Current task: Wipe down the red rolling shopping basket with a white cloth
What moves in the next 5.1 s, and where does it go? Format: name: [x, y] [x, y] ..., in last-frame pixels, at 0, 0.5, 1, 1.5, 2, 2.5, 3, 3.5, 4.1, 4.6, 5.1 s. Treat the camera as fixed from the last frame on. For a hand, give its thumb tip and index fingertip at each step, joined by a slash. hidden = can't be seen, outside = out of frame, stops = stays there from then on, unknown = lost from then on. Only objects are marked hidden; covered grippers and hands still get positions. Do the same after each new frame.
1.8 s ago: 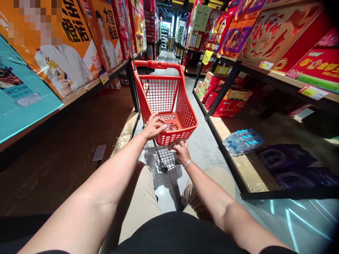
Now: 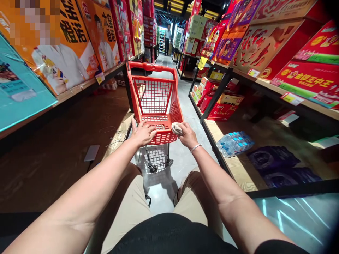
red rolling shopping basket: [156, 109] [156, 108] [155, 108] [152, 112] [159, 117] [169, 119] [172, 116] [171, 116] [171, 118] [169, 116] [170, 114]
white cloth: [176, 128] [167, 142] [170, 140] [159, 137] [153, 147] [181, 123] [159, 143] [158, 157] [164, 153] [185, 128] [176, 122]
left hand: [157, 132]/[157, 132] [160, 132]/[161, 128] [156, 134]/[154, 132] [142, 130]/[136, 137] [146, 136]/[153, 136] [153, 138]/[146, 145] [151, 134]/[148, 141] [151, 134]/[148, 140] [153, 136]/[150, 142] stops
right hand: [180, 134]/[175, 127] [172, 144]/[167, 141] [174, 146]/[169, 141] [165, 141]/[158, 138] [162, 152]/[151, 145] [185, 127]/[180, 121] [160, 148]/[154, 145] [163, 154]/[157, 156] [168, 155]/[164, 151] [183, 131]/[183, 127] [178, 131]/[173, 124]

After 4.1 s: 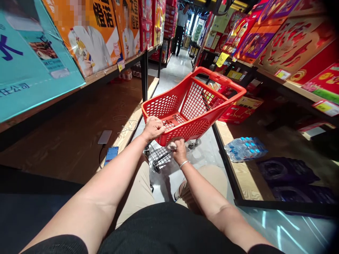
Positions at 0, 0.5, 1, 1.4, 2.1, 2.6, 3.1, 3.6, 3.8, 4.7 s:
white cloth: [172, 147] [198, 125] [190, 118] [174, 124] [190, 116] [183, 115] [171, 120] [218, 110] [182, 121] [187, 134]
left hand: [165, 128]/[161, 134] [165, 128]/[161, 135] [165, 129]/[162, 134] [169, 137]/[170, 126] [163, 129]/[167, 126] [162, 132]/[162, 117] [166, 134]/[167, 120] [168, 133]/[168, 121] [166, 134]/[167, 121] [165, 134]/[168, 121]
right hand: [176, 150]/[173, 145] [195, 128]/[195, 124] [191, 127]/[186, 119] [177, 128]/[171, 125] [194, 116]/[192, 115] [189, 118]/[184, 114] [175, 122]/[170, 118] [218, 114]/[214, 108] [185, 125]/[181, 121] [188, 135]/[187, 133]

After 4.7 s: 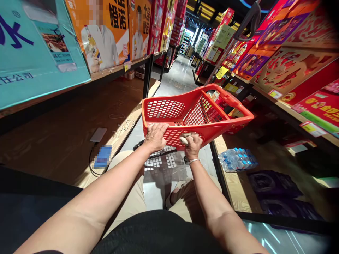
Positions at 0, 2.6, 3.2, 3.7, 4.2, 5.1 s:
red rolling shopping basket: [189, 120] [196, 126] [190, 127] [187, 128] [182, 125] [184, 127]
white cloth: [185, 139] [222, 131] [184, 143] [201, 138] [191, 128] [181, 160]
left hand: [164, 138]/[168, 125] [177, 131]/[183, 118] [173, 130]/[180, 121] [171, 130]/[179, 120] [173, 128]/[176, 118] [171, 121]/[174, 118]
right hand: [186, 140]/[185, 138] [207, 133]/[213, 130] [188, 143]/[185, 142] [206, 143]/[202, 141] [192, 132]/[188, 128] [188, 160]/[183, 159]

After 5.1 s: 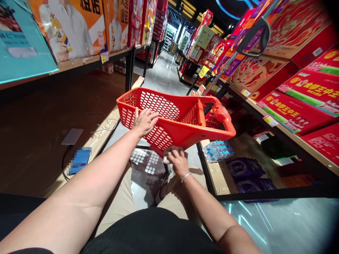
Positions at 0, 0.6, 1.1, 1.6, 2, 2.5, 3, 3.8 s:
red rolling shopping basket: [169, 124] [169, 124] [166, 124] [163, 112] [162, 109] [158, 110] [155, 110] [168, 116]
white cloth: [168, 156] [164, 142] [225, 134] [201, 125] [198, 118] [186, 116] [176, 114] [198, 138]
left hand: [157, 119]/[159, 116] [155, 118]/[158, 115] [152, 113]/[153, 114] [180, 128]/[182, 117] [176, 122]/[179, 119] [178, 128]/[181, 118] [177, 130]/[173, 113] [172, 123]/[172, 118]
right hand: [175, 156]/[170, 155] [167, 143]/[163, 142] [230, 144]/[224, 131] [207, 130]/[199, 124] [205, 120]/[197, 118] unknown

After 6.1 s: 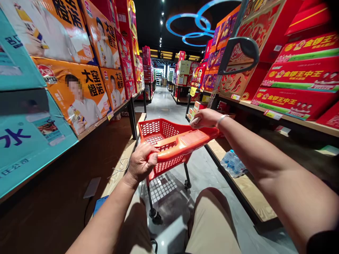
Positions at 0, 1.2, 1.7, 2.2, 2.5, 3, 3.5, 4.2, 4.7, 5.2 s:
red rolling shopping basket: [168, 145] [176, 146] [176, 146] [172, 146] [171, 146] [165, 147] [157, 146] [155, 143] [159, 139] [163, 137]
white cloth: [194, 121] [219, 142] [203, 138] [185, 133] [193, 134] [198, 140] [200, 74] [173, 7] outside [172, 58]
left hand: [157, 153]/[159, 156] [158, 145]/[155, 140] [156, 142]/[149, 140] [151, 141]/[148, 138] [146, 140]/[144, 137] [142, 141]/[143, 129] [181, 156]/[175, 154] [166, 141]/[162, 143] [167, 137]/[164, 138] [168, 137]/[164, 140]
right hand: [194, 120]/[195, 121] [220, 147]/[217, 145] unknown

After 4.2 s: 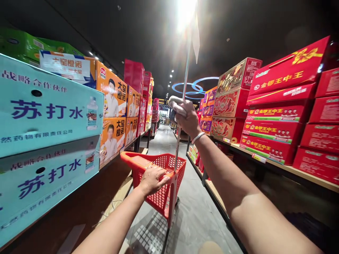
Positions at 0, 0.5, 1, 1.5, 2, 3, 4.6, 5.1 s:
red rolling shopping basket: [159, 178] [162, 174] [165, 172] [169, 174] [175, 169] [172, 171] hidden hidden
white cloth: [177, 107] [155, 103] [176, 122] [175, 174] [165, 170] [165, 164] [164, 159] [163, 165]
left hand: [168, 176]/[165, 178] [169, 172]/[167, 173] [170, 173]/[166, 175] [165, 170]/[165, 172] [164, 166]/[164, 169] [156, 163]/[150, 162] unknown
right hand: [178, 113]/[175, 106] [160, 108]/[154, 107] [155, 131]/[160, 135] [175, 180]/[173, 178] [165, 175]/[161, 169] [169, 170]/[163, 161] [166, 162]/[162, 159] [162, 173]/[158, 171]

